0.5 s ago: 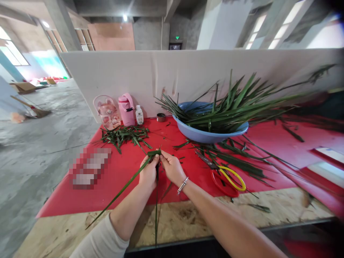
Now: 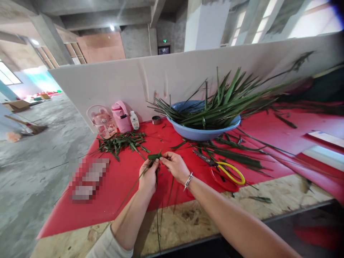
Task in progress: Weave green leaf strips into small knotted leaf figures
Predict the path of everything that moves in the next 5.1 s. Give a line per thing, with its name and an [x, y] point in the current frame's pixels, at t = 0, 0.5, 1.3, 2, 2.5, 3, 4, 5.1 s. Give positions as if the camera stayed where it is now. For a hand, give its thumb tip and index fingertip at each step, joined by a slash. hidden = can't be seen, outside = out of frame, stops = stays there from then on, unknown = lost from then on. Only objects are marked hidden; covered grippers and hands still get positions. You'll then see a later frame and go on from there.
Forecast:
green woven leaf figure: [155, 158] [153, 156] [154, 157] [159, 153] [149, 156] [156, 157] [158, 168] [161, 163]
left hand: [161, 159]/[157, 157] [158, 157]/[157, 160] [159, 158]/[159, 159] [162, 158]/[163, 156] [150, 154]/[148, 159] [156, 157]/[153, 158] [159, 162]/[160, 169] [161, 158]/[164, 161]
right hand: [160, 157]/[161, 159] [158, 158]/[159, 160] [159, 157]/[161, 158] [163, 158]/[159, 157] [155, 167]/[150, 162] [167, 152]/[163, 148] [162, 165]/[161, 166] [161, 157]/[165, 165]

